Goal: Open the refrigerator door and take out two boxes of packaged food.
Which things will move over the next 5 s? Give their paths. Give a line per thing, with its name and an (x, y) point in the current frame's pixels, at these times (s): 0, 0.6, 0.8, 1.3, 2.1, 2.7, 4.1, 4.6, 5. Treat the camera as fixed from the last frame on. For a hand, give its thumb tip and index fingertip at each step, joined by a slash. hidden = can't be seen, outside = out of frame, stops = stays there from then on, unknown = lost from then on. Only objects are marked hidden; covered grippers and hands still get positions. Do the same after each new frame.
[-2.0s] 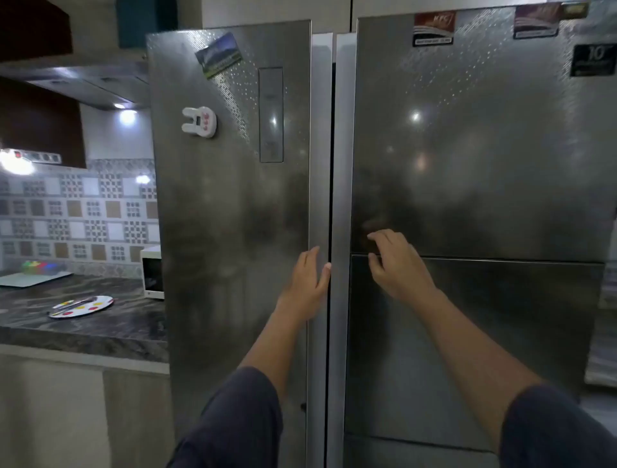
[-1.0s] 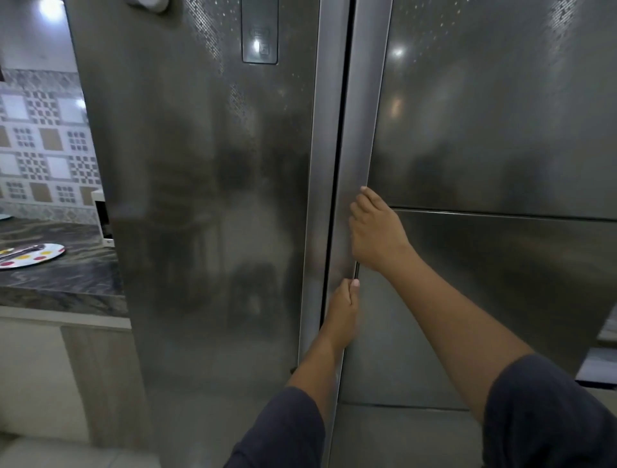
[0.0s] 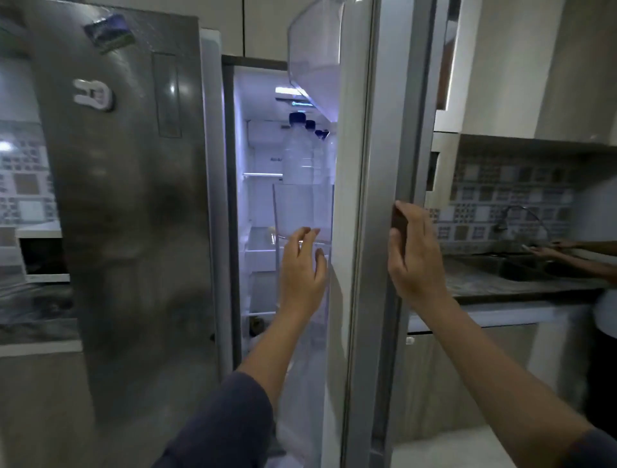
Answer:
steel refrigerator door: (371, 246) (449, 272) (466, 264) (477, 258) (419, 279) stops
clear plastic sandwich box: hidden (275, 235) (275, 235) (275, 235) (275, 235) (275, 235) (278, 234) (280, 233) (272, 266)
clear plastic sandwich box: hidden (298, 235) (298, 235) (298, 235) (298, 235) (298, 235) (296, 235) (305, 235) (301, 264)
white bread sandwich: hidden (275, 234) (275, 234) (275, 234) (275, 234) (275, 234) (277, 231) (278, 232) (269, 263)
left hand: (319, 249)/(318, 228) (423, 218)/(418, 189) (452, 220)/(446, 188) (487, 228)/(485, 197) (342, 220)/(336, 201) (268, 229)/(259, 227) (281, 237)/(274, 236) (282, 239)/(274, 234) (272, 273)/(263, 262)
right hand: (388, 228)/(393, 204) (516, 225)/(562, 203) (547, 219)/(584, 201) (575, 220)/(610, 203) (354, 212)/(353, 194) (304, 231)/(311, 223) (298, 238)/(302, 235) (308, 240)/(315, 237) (304, 271)/(316, 266)

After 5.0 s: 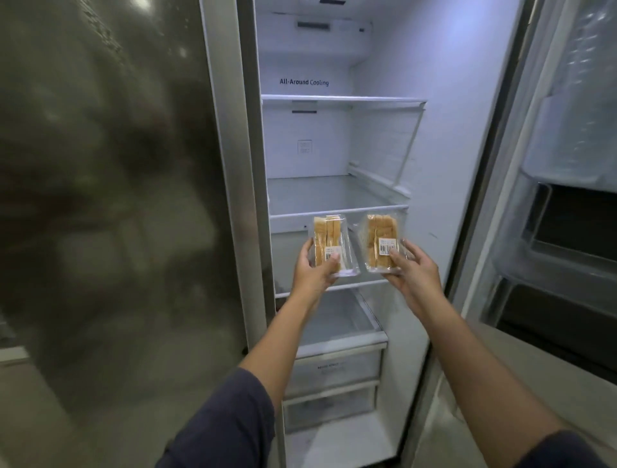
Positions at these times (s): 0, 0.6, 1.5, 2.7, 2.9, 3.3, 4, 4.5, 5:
clear plastic sandwich box: (333, 245) (274, 393) outside outside outside outside outside outside hidden
clear plastic sandwich box: (382, 243) (369, 358) outside outside (9, 173) (36, 176) (41, 176) (41, 176) hidden
white bread sandwich: (328, 241) (264, 384) outside outside outside outside outside outside hidden
left hand: (338, 259)/(315, 239) (291, 403)/(241, 356) outside outside outside outside outside outside outside
right hand: (390, 254)/(401, 243) (390, 375)/(388, 335) outside outside (7, 175)/(21, 170) (34, 176)/(45, 173) (39, 177)/(54, 177) (8, 214)/(22, 211) outside

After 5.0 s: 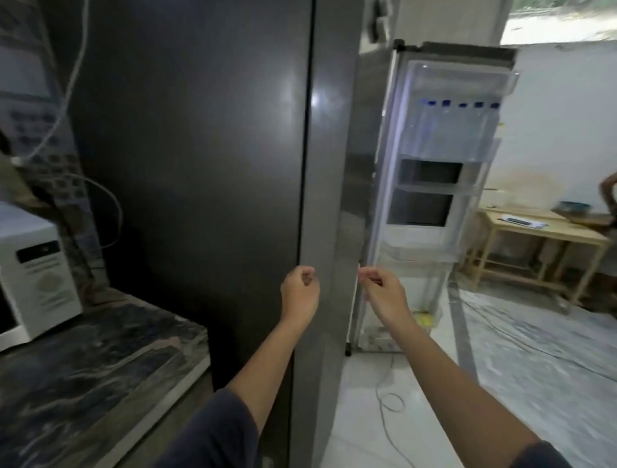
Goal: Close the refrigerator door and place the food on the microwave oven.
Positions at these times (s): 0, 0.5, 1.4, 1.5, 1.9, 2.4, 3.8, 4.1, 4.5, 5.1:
steel refrigerator door: (432, 198) (432, 198) (432, 198) (432, 198) (415, 184) (417, 185) (430, 164) (417, 155) (395, 153) (389, 152)
left hand: (314, 276)/(315, 270) (458, 245)/(459, 243) (491, 184)/(492, 181) (496, 180)/(497, 175) (476, 184)/(481, 171) (478, 188)/(482, 174) (461, 154)/(461, 136) (436, 143)/(440, 124) (397, 151)/(399, 132) (377, 154)/(377, 135)
right hand: (360, 276)/(356, 273) (512, 257)/(504, 253) (499, 196)/(494, 194) (494, 191)/(489, 190) (471, 180)/(470, 178) (470, 182)/(466, 184) (454, 167)/(450, 156) (428, 157)/(425, 145) (399, 152)/(397, 135) (382, 155)/(382, 137)

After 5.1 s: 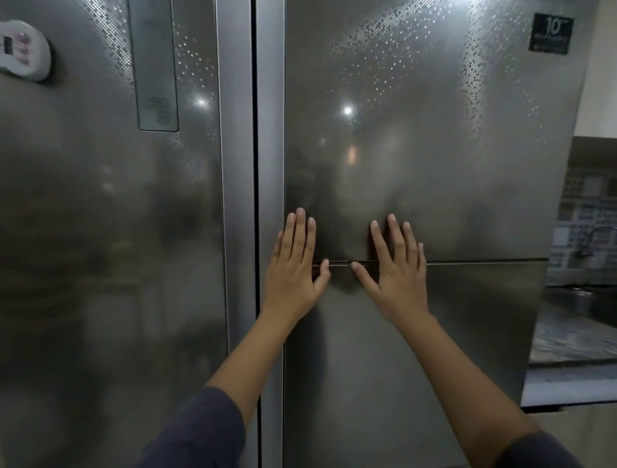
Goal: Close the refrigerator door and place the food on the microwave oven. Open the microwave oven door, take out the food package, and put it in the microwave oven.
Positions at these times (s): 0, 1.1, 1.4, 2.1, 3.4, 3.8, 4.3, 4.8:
steel refrigerator door: (415, 261) (289, 299) (289, 299) hidden hidden hidden hidden hidden
white microwave door with dark window: outside outside outside outside (63, 301) (62, 307) (38, 311) (6, 324)
left hand: (323, 259)/(305, 217) outside outside outside (85, 286)/(79, 291) (70, 294)/(60, 302) outside/(6, 323) outside
right hand: (356, 264)/(377, 223) (86, 401)/(108, 369) outside outside (101, 267)/(105, 260) (102, 268)/(107, 260) outside outside

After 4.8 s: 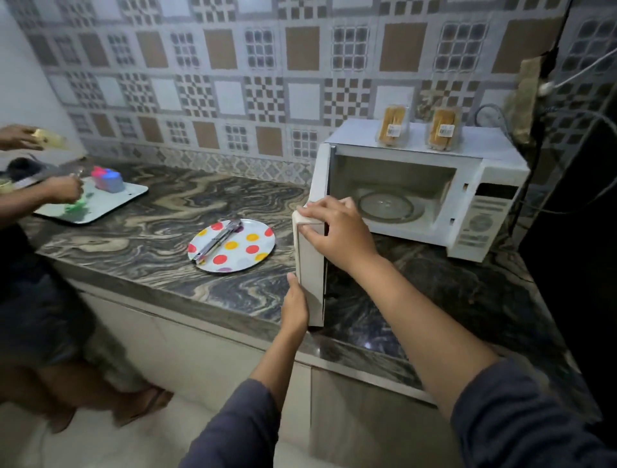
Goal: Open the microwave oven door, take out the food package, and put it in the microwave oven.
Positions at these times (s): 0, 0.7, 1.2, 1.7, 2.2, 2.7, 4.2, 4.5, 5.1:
clear plastic sandwich box: (392, 126) (392, 126) (392, 126) (392, 126) (397, 124) (402, 123) (399, 278) (394, 283) (391, 283)
clear plastic sandwich box: (443, 128) (443, 128) (443, 128) (443, 128) (446, 129) (445, 132) (448, 294) stops
white microwave door with dark window: (316, 227) (293, 225) (295, 231) (284, 223) stops
white bread sandwich: (391, 125) (391, 125) (391, 125) (391, 125) (395, 120) (401, 120) (398, 274) (395, 281) (391, 281)
left hand: (292, 269)/(308, 275) (251, 264)/(272, 276) (306, 282)/(311, 297) (380, 148)/(384, 156) (407, 126)/(369, 118) (411, 134)/(396, 127) (406, 294)/(395, 277) (402, 303)/(387, 278) (374, 305)/(370, 296)
right hand: (299, 223)/(297, 207) (264, 225)/(256, 200) (363, 242)/(363, 213) (456, 159)/(459, 139) (446, 128)/(475, 124) (437, 136)/(456, 134) (460, 312)/(466, 302) (462, 313)/(468, 306) (392, 316)/(389, 309)

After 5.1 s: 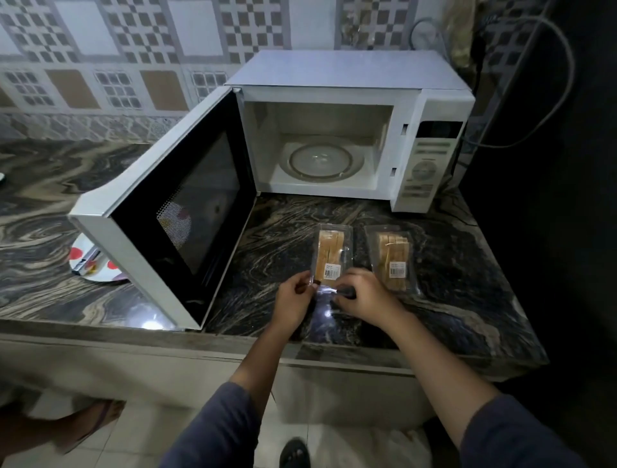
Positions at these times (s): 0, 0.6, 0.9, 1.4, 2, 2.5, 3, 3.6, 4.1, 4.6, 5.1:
clear plastic sandwich box: (331, 257) (331, 258) (331, 257) (332, 257) (329, 250) (330, 244) (323, 237) (326, 243) (323, 249) (332, 264) (332, 264)
white bread sandwich: (330, 256) (330, 256) (330, 255) (330, 255) (328, 254) (328, 251) (322, 247) (356, 234) (381, 199) (358, 163) (339, 141)
left hand: (314, 286)/(309, 274) (315, 295)/(306, 275) (317, 293)/(307, 276) (320, 295)/(311, 277) (325, 268)/(307, 251) (330, 171)/(327, 159) (323, 170)/(331, 172) (318, 170)/(326, 170) (310, 194)/(325, 192) (290, 217)/(289, 208) (295, 212)/(290, 202)
right hand: (334, 297)/(331, 288) (341, 287)/(335, 296) (344, 287)/(336, 296) (346, 285)/(340, 293) (344, 200)/(344, 205) (363, 168)/(371, 164) (309, 242)/(340, 224) (351, 222)/(362, 219) (381, 184)/(393, 186) (351, 154)/(373, 149) (334, 136)/(350, 131)

